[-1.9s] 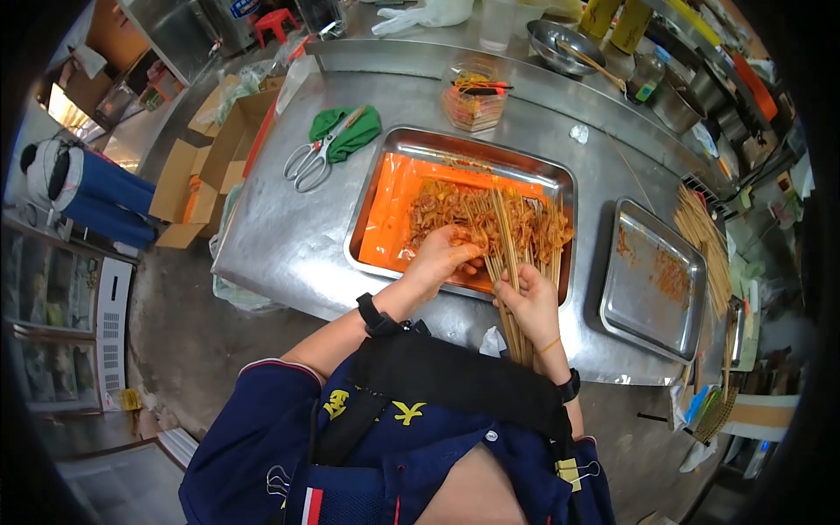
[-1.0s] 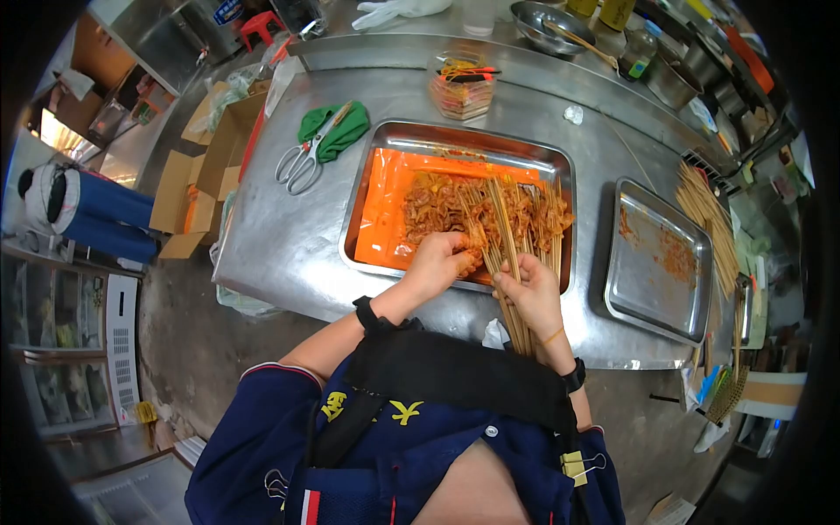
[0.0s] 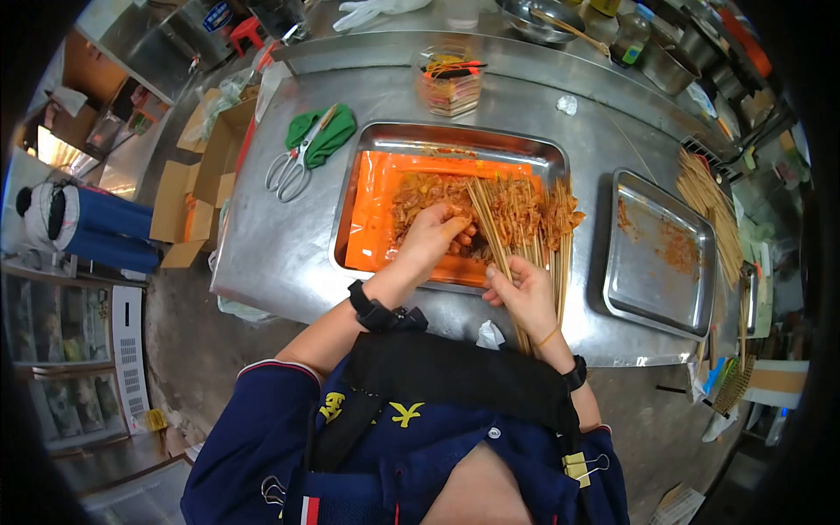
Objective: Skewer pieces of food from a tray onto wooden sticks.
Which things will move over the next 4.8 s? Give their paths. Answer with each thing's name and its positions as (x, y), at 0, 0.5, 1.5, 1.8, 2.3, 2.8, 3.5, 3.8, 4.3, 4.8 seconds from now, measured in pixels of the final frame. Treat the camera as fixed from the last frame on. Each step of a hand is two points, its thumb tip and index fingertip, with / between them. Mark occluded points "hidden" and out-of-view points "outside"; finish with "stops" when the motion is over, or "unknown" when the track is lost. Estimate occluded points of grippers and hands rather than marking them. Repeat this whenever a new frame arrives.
left hand: (468, 218)/(471, 216) (458, 221)/(461, 225) (423, 197)/(426, 196) (408, 183)/(401, 176) (410, 188)/(410, 187) (425, 206)/(430, 202) (435, 221)/(434, 212) (422, 193)/(430, 193) (429, 190)/(437, 184) (426, 185)/(429, 186)

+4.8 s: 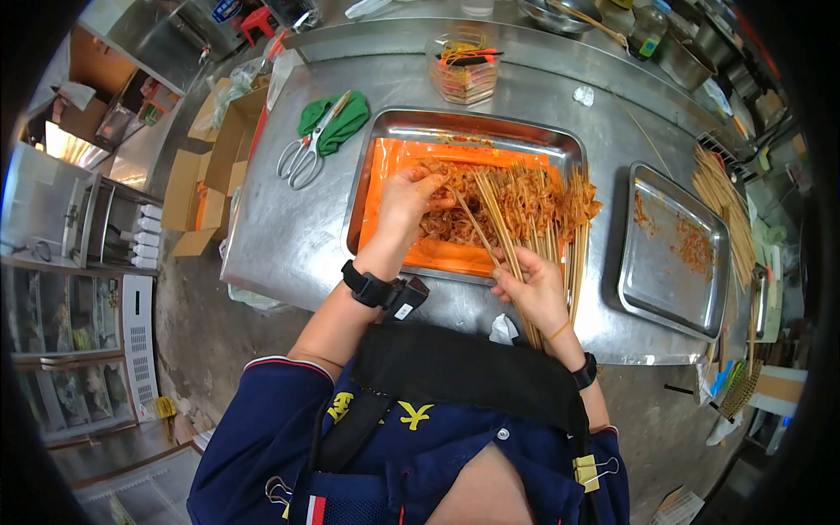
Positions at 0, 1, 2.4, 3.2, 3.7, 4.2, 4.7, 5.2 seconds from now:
bunch of bare wooden skewers: (505, 240) (504, 243) (507, 237) (515, 238) (519, 241) (529, 240) (508, 238) (520, 238)
single wooden skewer: (484, 241) (487, 247) (490, 244) (497, 247) (501, 250) (519, 249) hidden hidden
piece of marinated meat: (442, 185) (460, 204) (463, 196) (482, 207) (492, 224) (507, 215) hidden hidden
left hand: (442, 174)/(444, 174) (464, 202)/(467, 202) (446, 175)/(454, 171) (482, 211)/(487, 203) (482, 207)/(485, 197) (504, 200)/(498, 184) (490, 203)/(496, 205) (483, 205)/(481, 208)
right hand: (497, 272)/(495, 254) (498, 272)/(494, 252) (499, 270)/(496, 250) (502, 266)/(504, 256) (504, 265)/(506, 260) (523, 268)/(520, 265) (506, 260)/(502, 257) (510, 259)/(507, 252)

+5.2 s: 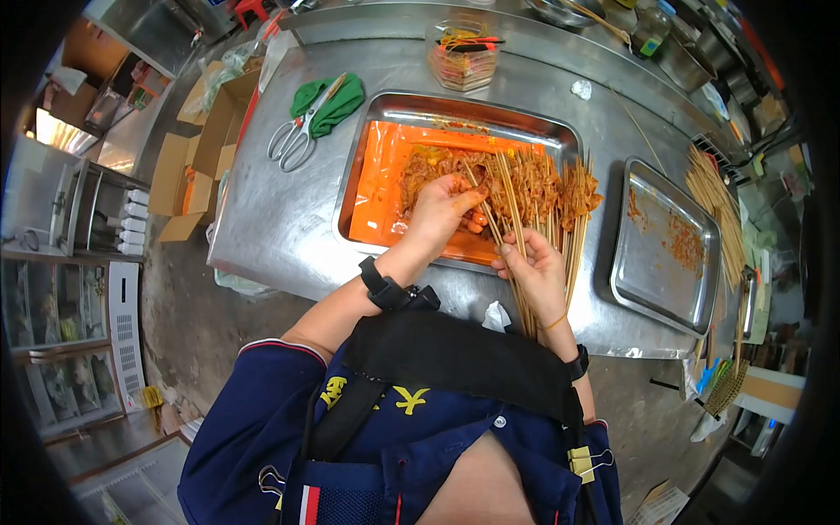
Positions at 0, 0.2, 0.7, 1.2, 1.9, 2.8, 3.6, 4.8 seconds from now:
bunch of bare wooden skewers: (517, 226) (511, 226) (526, 224) (523, 225) (507, 224) (503, 226) (498, 228) (507, 225)
piece of marinated meat: hidden hidden hidden hidden (437, 168) (444, 161) (443, 162) (469, 191)
left hand: (480, 190)/(479, 194) (484, 191)/(480, 194) (445, 199)/(446, 192) (471, 226)/(465, 215) (432, 160)/(445, 159) (446, 154)/(451, 149) (442, 154)/(442, 145) (464, 176)/(471, 169)
right hand: (507, 246)/(503, 239) (504, 249)/(500, 242) (515, 243)/(512, 235) (513, 244)/(510, 236) (499, 250)/(497, 243) (497, 253)/(495, 246) (493, 256)/(491, 248) (498, 251)/(497, 242)

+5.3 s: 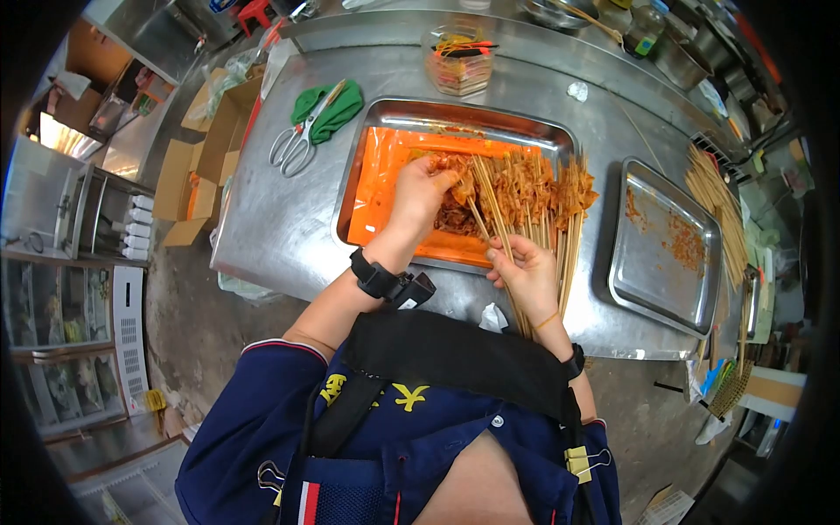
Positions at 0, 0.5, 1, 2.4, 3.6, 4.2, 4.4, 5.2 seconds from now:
piece of marinated meat: (461, 184) (490, 210) (485, 206) hidden hidden hidden hidden hidden
piece of marinated meat: hidden hidden hidden hidden hidden hidden (435, 199) (431, 159)
left hand: (455, 165)/(461, 160) (488, 211)/(495, 205) (477, 189)/(474, 173) (466, 188)/(473, 189) (459, 185)/(462, 184) (455, 225)/(449, 216) (442, 208)/(440, 202) (435, 158)/(433, 140)

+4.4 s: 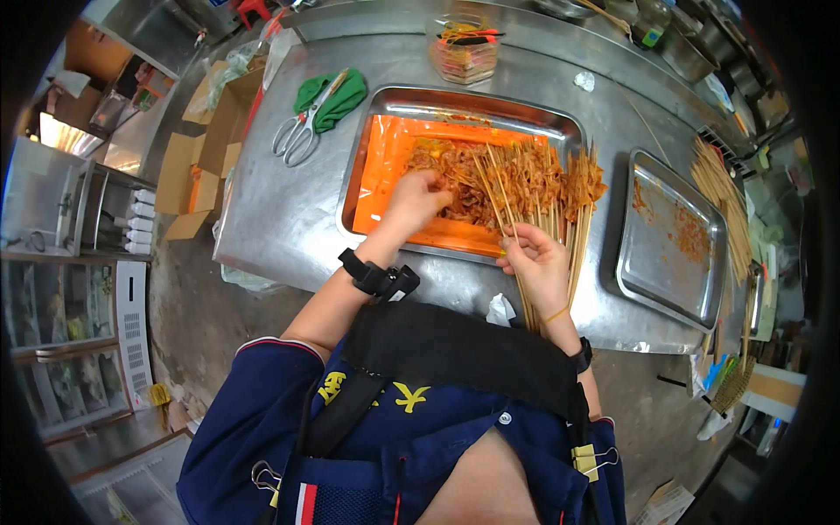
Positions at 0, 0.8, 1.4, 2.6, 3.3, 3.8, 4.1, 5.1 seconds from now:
single wooden skewer: (497, 214) (486, 214) (486, 215) (490, 219) (494, 219) (493, 221) (496, 223) (515, 226)
piece of marinated meat: (442, 188) (438, 146) (449, 150) (468, 171) (473, 174) (472, 175) (478, 182) (504, 192)
left hand: (449, 197)/(447, 190) (442, 146)/(440, 127) (449, 148)/(449, 135) (463, 152)/(464, 144) (458, 157)/(467, 152) (466, 161)/(467, 148) (472, 175)/(477, 164) (493, 178)/(485, 160)
right hand: (508, 241)/(506, 230) (500, 247)/(497, 236) (501, 248)/(498, 236) (502, 244)/(498, 233) (504, 244)/(501, 232) (502, 245)/(501, 235) (504, 243)/(506, 238) (519, 245)/(520, 238)

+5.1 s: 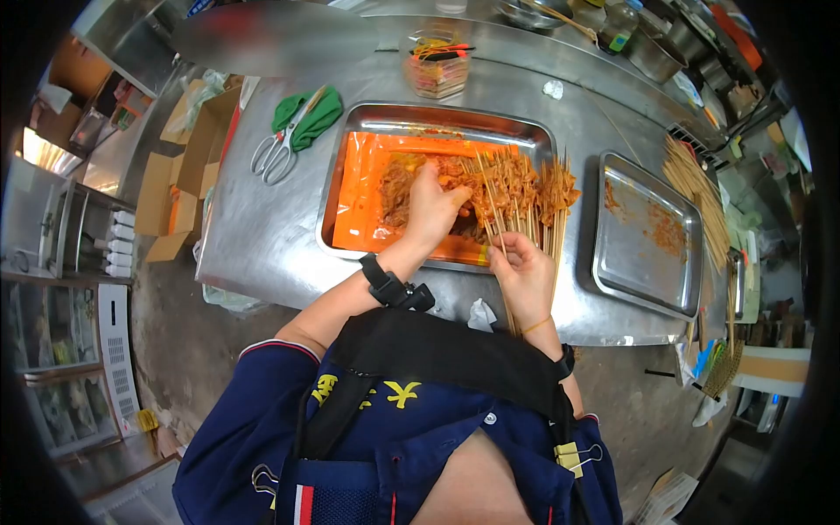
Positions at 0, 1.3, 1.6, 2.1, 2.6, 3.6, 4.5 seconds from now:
bunch of bare wooden skewers: (499, 223) (507, 221) (488, 188) (608, 94) (611, 151) (590, 51) (533, 81)
pile of meat skewers: (530, 218) (496, 250) (506, 247) (514, 236) (514, 236) (514, 236) (521, 243)
left hand: (467, 188)/(458, 171) (453, 182)/(446, 161) (455, 188)/(457, 169) (419, 191)/(415, 172) (394, 200)/(392, 188) (391, 200)/(390, 188) (397, 206)/(398, 192)
right hand: (495, 250)/(496, 244) (510, 259)/(510, 252) (507, 238)/(508, 235) (631, 152)/(619, 137) (637, 202)/(635, 189) (576, 99)/(560, 101) (543, 329)/(569, 293)

